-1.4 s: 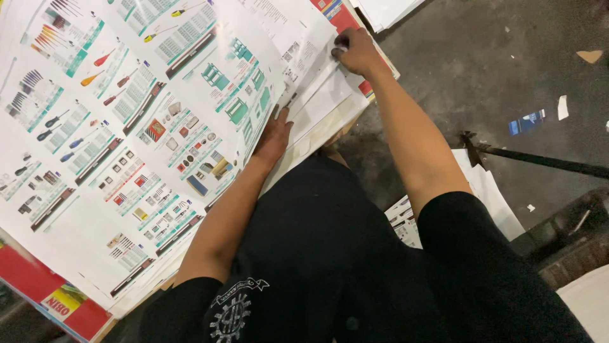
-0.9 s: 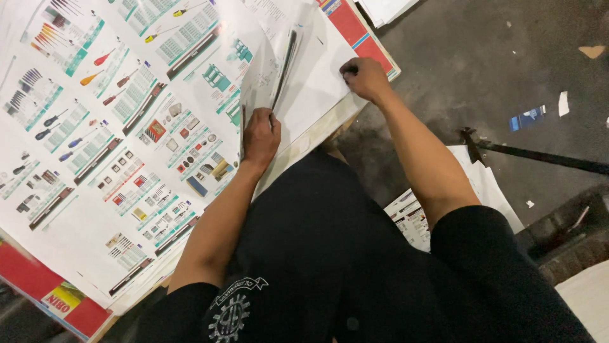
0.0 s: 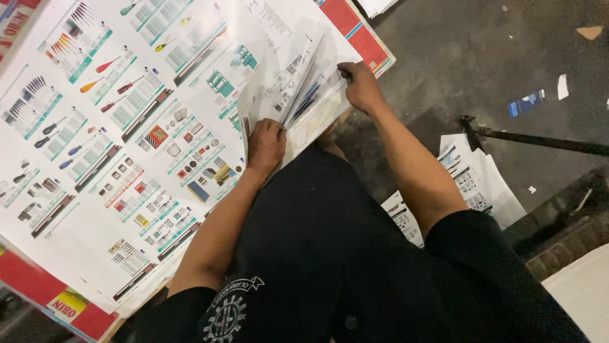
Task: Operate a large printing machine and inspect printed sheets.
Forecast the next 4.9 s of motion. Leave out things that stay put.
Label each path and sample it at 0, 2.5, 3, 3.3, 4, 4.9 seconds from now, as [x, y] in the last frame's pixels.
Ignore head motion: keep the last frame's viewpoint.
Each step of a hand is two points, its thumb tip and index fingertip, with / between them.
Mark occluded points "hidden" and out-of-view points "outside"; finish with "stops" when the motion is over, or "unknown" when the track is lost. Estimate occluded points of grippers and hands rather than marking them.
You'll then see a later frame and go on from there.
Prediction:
black-and-white printed sheets: [314, 95] outside [157, 121] [146, 139] [127, 124] [132, 137]
color tool catalog sheets: [128, 138] [84, 315] hidden hidden hidden hidden
left hand: [285, 131]/[282, 129] outside [179, 241]/[173, 233] [156, 247]/[128, 270] [153, 257]/[163, 254] [161, 241]/[164, 263]

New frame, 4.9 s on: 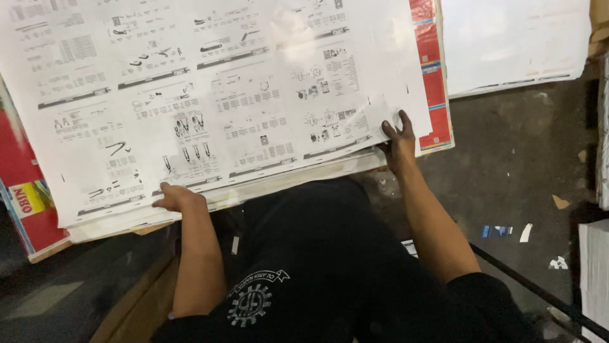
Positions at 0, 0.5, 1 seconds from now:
black-and-white printed sheets: [205, 81] [207, 98] [222, 94]
left hand: [166, 184]/[152, 206] [318, 161]/[320, 150] [317, 164]/[322, 152]
right hand: [375, 135]/[389, 113] [337, 151]/[343, 138] [338, 154]/[345, 142]

